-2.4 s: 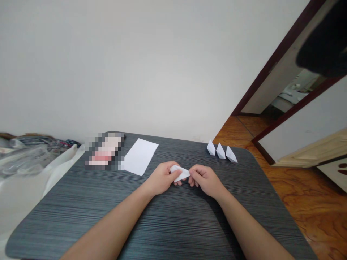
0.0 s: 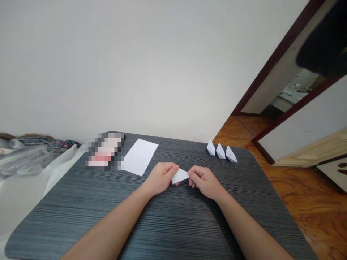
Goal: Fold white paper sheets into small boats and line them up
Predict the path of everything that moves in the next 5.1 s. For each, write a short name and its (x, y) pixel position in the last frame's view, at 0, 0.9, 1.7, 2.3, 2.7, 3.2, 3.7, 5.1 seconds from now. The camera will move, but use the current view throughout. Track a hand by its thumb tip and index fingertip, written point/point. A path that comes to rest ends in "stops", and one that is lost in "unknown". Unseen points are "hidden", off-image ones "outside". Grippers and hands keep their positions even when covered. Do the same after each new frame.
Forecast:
folded white paper: (180, 176) (180, 172) (179, 178) (181, 180) (182, 182) (183, 179) (183, 176) (186, 186)
left hand: (180, 167)/(178, 181) (178, 164)/(179, 178) (180, 169)/(179, 177) (182, 172)/(182, 176) (183, 173)/(183, 177) (184, 174)/(187, 176) (184, 175)/(189, 169) (185, 181)/(177, 185)
right hand: (189, 173)/(190, 182) (192, 169)/(193, 178) (191, 173)/(192, 181) (192, 174)/(194, 182) (189, 179)/(185, 172) (189, 174)/(185, 174) (189, 174)/(187, 175) (187, 174)/(186, 178)

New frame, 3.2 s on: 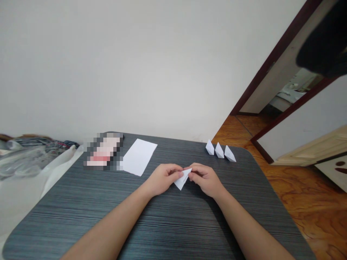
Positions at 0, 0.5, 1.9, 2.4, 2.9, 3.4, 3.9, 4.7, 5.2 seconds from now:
folded white paper: (182, 178) (182, 176) (186, 186) (182, 177) (185, 174) (186, 174) (187, 172) (179, 175) (180, 175)
left hand: (183, 174)/(186, 176) (184, 175)/(189, 169) (185, 181)/(176, 185) (182, 174)/(180, 179) (181, 169)/(181, 178) (181, 169)/(181, 177) (180, 168)/(181, 176) (180, 170)/(181, 173) (180, 171)/(181, 175)
right hand: (189, 174)/(184, 174) (188, 174)/(187, 175) (187, 174)/(186, 178) (187, 174)/(186, 178) (190, 170)/(191, 176) (190, 170)/(192, 175) (192, 169)/(193, 175) (188, 186)/(186, 172) (188, 183)/(187, 176)

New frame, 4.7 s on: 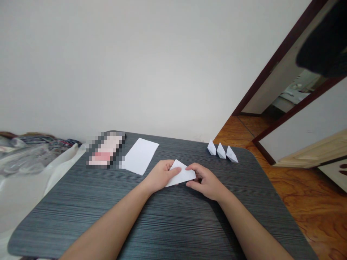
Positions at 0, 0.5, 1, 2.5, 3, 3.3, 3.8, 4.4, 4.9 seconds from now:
left hand: (181, 169)/(182, 173) (181, 170)/(182, 174) (182, 175)/(184, 177) (183, 176)/(184, 182) (185, 176)/(185, 182) (184, 176)/(185, 181) (183, 174)/(184, 180) (183, 173)/(184, 180) (186, 176)/(186, 177)
right hand: (189, 185)/(187, 172) (189, 182)/(188, 176) (190, 176)/(188, 179) (190, 173)/(189, 167) (187, 177)/(188, 181) (187, 175)/(189, 180) (191, 172)/(194, 179) (191, 172)/(193, 177) (188, 175)/(189, 179)

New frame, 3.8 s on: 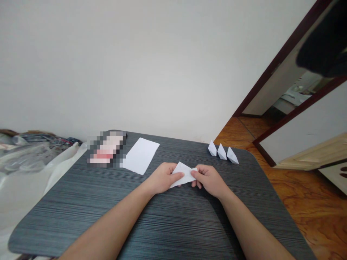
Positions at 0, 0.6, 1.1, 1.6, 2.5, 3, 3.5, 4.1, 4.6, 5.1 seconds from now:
folded white paper: (183, 174) (183, 174) (185, 174) (187, 171) (188, 169) (188, 171) (185, 171) (184, 169) (187, 165) (186, 165)
left hand: (183, 174)/(184, 180) (183, 173)/(184, 180) (187, 176)/(187, 178) (183, 172)/(183, 177) (182, 169)/(185, 173) (185, 175)/(186, 175) (183, 174)/(182, 176) (183, 172)/(182, 174) (180, 165)/(183, 166) (177, 162)/(177, 155)

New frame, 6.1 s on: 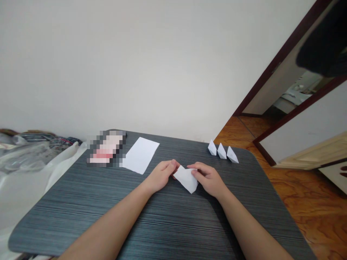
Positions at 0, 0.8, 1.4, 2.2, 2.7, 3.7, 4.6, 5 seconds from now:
folded white paper: (187, 178) (187, 170) (186, 172) (184, 176) (180, 171) (185, 164) stops
left hand: (178, 161)/(183, 172) (181, 167)/(181, 170) (183, 171)/(182, 175) (184, 176)/(185, 178) (180, 171)/(182, 172) (183, 174)/(186, 167) (181, 166)/(185, 171) (181, 166)/(184, 171)
right hand: (193, 172)/(187, 169) (193, 168)/(193, 168) (193, 170)/(191, 169) (190, 174)/(187, 175) (193, 177)/(185, 174) (195, 168)/(195, 169) (195, 168)/(195, 169) (197, 166)/(197, 163)

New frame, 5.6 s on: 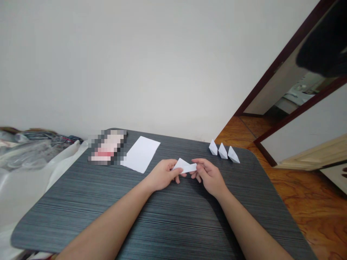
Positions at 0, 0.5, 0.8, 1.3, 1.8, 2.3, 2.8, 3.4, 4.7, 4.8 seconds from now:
right hand: (198, 165)/(193, 162) (193, 169)/(192, 176) (193, 169)/(192, 175) (192, 170)/(191, 176) (191, 171)/(188, 175) (191, 171)/(190, 176) (193, 169)/(190, 176) (189, 174)/(187, 178) stops

